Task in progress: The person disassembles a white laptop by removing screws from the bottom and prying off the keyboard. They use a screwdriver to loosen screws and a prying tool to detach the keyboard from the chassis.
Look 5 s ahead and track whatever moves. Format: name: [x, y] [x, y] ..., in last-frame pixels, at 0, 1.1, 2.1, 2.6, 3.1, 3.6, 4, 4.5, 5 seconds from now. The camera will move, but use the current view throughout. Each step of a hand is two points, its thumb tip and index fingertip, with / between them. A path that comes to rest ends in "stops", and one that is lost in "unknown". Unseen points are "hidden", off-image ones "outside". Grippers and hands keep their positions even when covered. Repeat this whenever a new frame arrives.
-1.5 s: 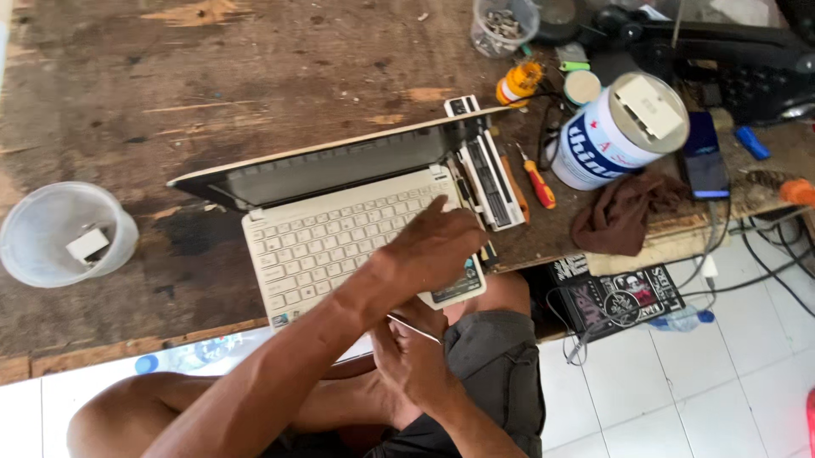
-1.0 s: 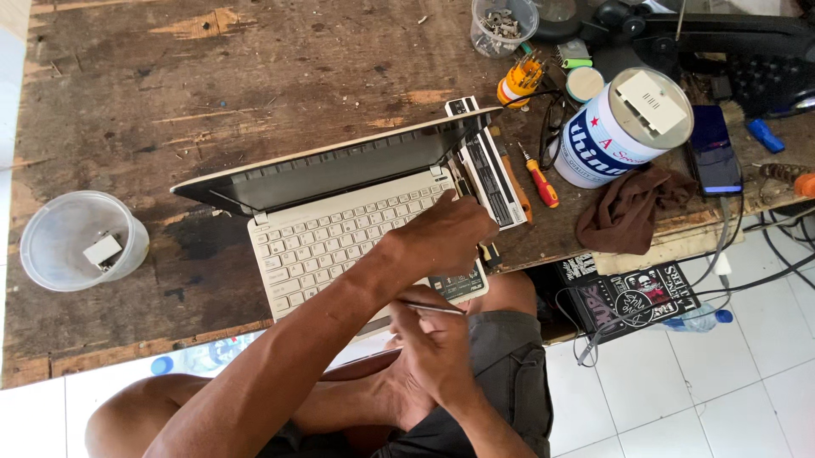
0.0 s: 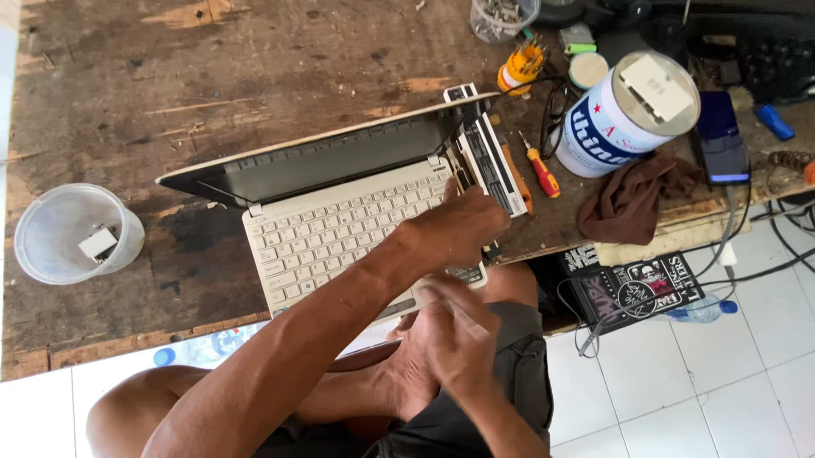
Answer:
thin metal prying tool: [456, 309] [387, 358] [340, 365] [347, 364] [354, 362] [327, 350] [319, 352] [358, 379] [476, 225]
left hand: [455, 233]/[470, 242] [459, 235]/[471, 242] [460, 236]/[472, 239] [456, 235]/[470, 241] [467, 243]/[488, 234] [261, 322]/[234, 292] [280, 323]/[256, 299] [284, 320]/[263, 295] [300, 287]/[253, 254]
right hand: [423, 294]/[415, 291] [380, 321]/[371, 302] [385, 330]/[346, 309] [411, 329]/[327, 302] [347, 342]/[330, 324] [319, 332]/[308, 317] [323, 341]/[304, 319] [347, 371]/[334, 349] [469, 223]/[459, 206]

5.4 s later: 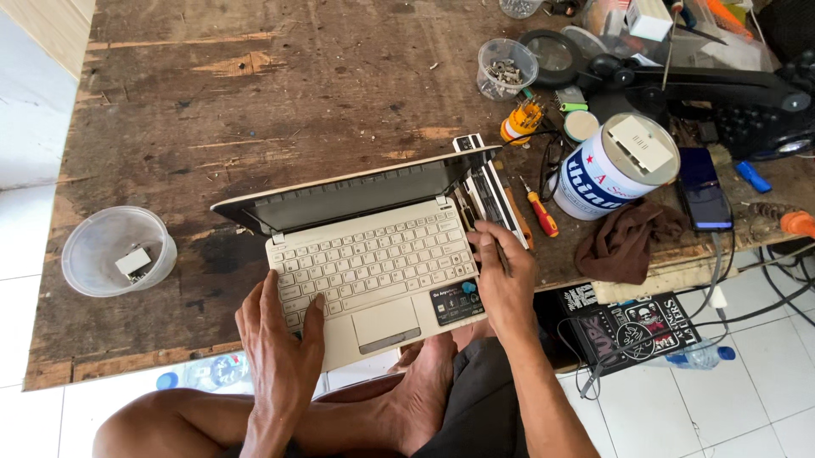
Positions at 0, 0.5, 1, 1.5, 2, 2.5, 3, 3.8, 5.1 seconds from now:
thin metal prying tool: [492, 244] [484, 221] [483, 222] [483, 185] [484, 201] [482, 209] [497, 232] [517, 275] [510, 242]
left hand: [318, 303]/[271, 270] [323, 288]/[272, 255] [358, 276]/[318, 234] [444, 293]/[403, 234] [442, 260]/[407, 225] [447, 245]/[410, 213] [448, 257]/[414, 216] [422, 239]/[412, 233] [431, 241]/[414, 233]
right hand: [485, 236]/[473, 224] [471, 211]/[459, 198] [458, 217]/[463, 198] [451, 167]/[477, 196] [461, 195]/[457, 195] [460, 205]/[455, 197] [477, 224]/[467, 216] [495, 269]/[488, 259] [488, 242]/[480, 240]

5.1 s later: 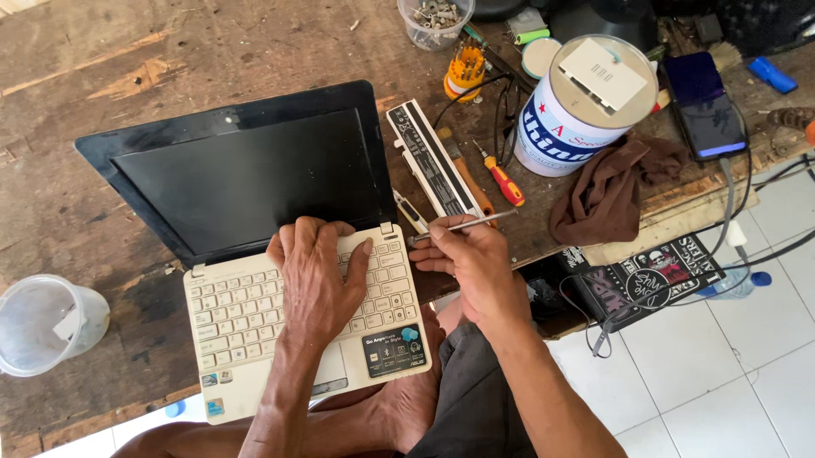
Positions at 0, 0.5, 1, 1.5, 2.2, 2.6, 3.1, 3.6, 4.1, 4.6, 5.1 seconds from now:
thin metal prying tool: [461, 225] [465, 223] [464, 224] [464, 225] [462, 218] [462, 221] [434, 276] [433, 266] [430, 262] [426, 262] [417, 256]
right hand: [434, 231]/[428, 228] [441, 223]/[437, 220] [441, 223]/[438, 222] [437, 225]/[435, 222] [438, 218]/[436, 214] [445, 220]/[440, 215] [452, 290]/[444, 241] [441, 274]/[425, 263] [428, 263]/[425, 256] [415, 255]/[414, 256] [401, 247]/[404, 255]

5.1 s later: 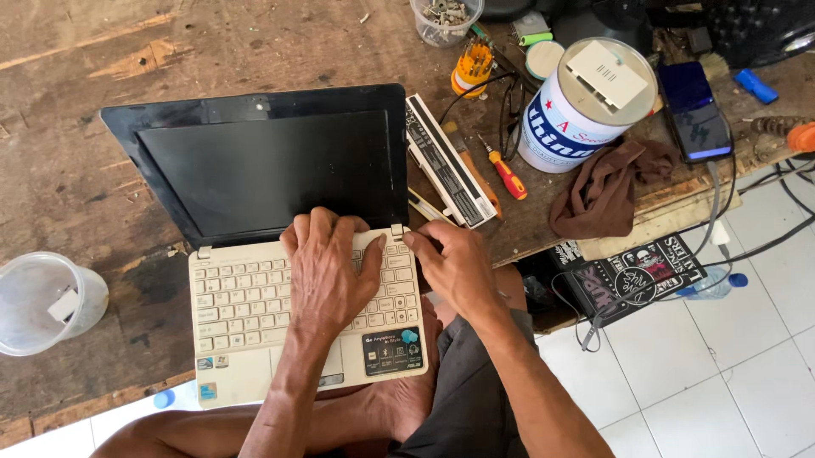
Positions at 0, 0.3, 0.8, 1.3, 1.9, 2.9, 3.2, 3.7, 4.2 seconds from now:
white laptop keyboard: [303, 290] [303, 290] [303, 291] [303, 289] [301, 292] [301, 301] [301, 304] stops
thin metal prying tool: [424, 246] [418, 242] [418, 242] [416, 236] [416, 237] [427, 267] [425, 270] [426, 275] [420, 275]
left hand: [380, 240]/[362, 234] [378, 241]/[360, 236] [376, 240]/[360, 236] [373, 240]/[364, 235] [381, 236]/[377, 239] [397, 268]/[386, 259] [398, 269]/[389, 260] [400, 274]/[388, 261] [401, 276]/[387, 264]
right hand: [409, 236]/[411, 244] [418, 243]/[413, 241] [420, 250]/[413, 255] [416, 238]/[410, 238] [400, 240]/[406, 234] [430, 274]/[420, 276] [423, 277]/[418, 284] stops

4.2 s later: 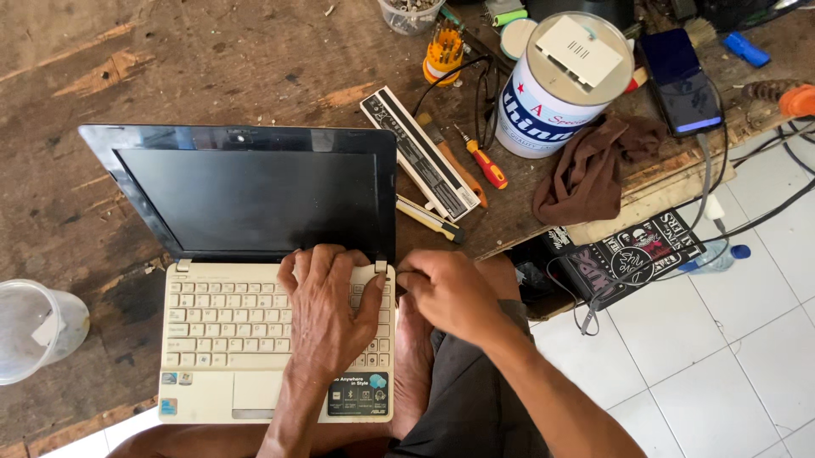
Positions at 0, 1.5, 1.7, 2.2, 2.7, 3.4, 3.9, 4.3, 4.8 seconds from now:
thin metal prying tool: [402, 274] [423, 284] stops
left hand: [381, 278]/[366, 266] [316, 260]/[307, 271] [314, 255]/[303, 275] [295, 261]/[284, 272] [295, 264]/[277, 275] [287, 268]/[254, 275] [244, 277]/[214, 284] [202, 277]/[187, 272] [155, 311]/[159, 293]
right hand: [405, 279]/[399, 288] [400, 289]/[405, 299] [398, 289]/[405, 301] [395, 288]/[401, 304] [395, 287]/[404, 303] [394, 288]/[405, 302] [397, 287]/[408, 300] [395, 286]/[404, 298] [395, 289]/[401, 298]

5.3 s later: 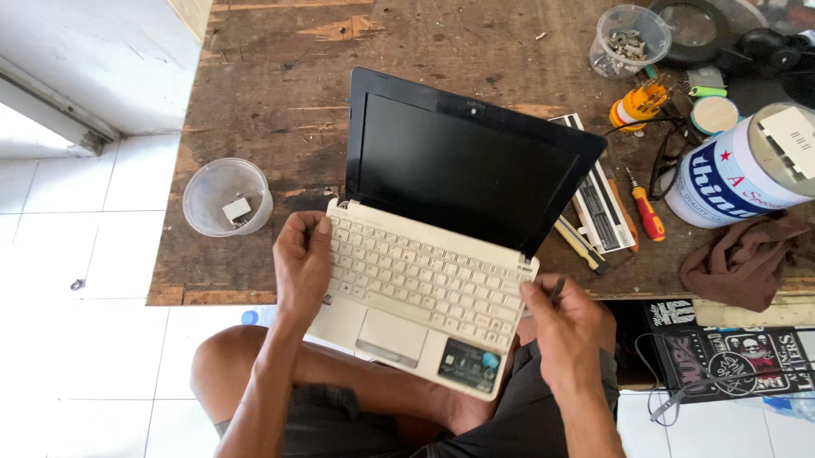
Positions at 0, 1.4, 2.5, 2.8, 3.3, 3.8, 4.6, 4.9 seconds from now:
white laptop with black screen: [430, 238] [436, 228] [447, 215] [436, 226] [437, 217] [435, 206] stops
white laptop keyboard: [422, 275] [409, 343] [441, 235] [424, 266] [429, 258] [439, 242] [432, 194] [427, 184]
thin metal prying tool: [556, 291] hidden [561, 305] [579, 302] [561, 325] [556, 280] [564, 236] [545, 223]
left hand: [324, 217]/[329, 225] [294, 357]/[292, 351] [348, 313]/[343, 288] [322, 306]/[303, 279] [332, 314]/[318, 289] [365, 319]/[338, 290] [349, 255]/[331, 231] [351, 239]/[332, 217]
right hand: [524, 287]/[523, 284] [532, 374]/[518, 351] [541, 262]/[544, 257] [547, 283]/[551, 273] [528, 316]/[531, 293] [527, 269]/[541, 249] [528, 232]/[541, 216] [517, 213]/[532, 204]

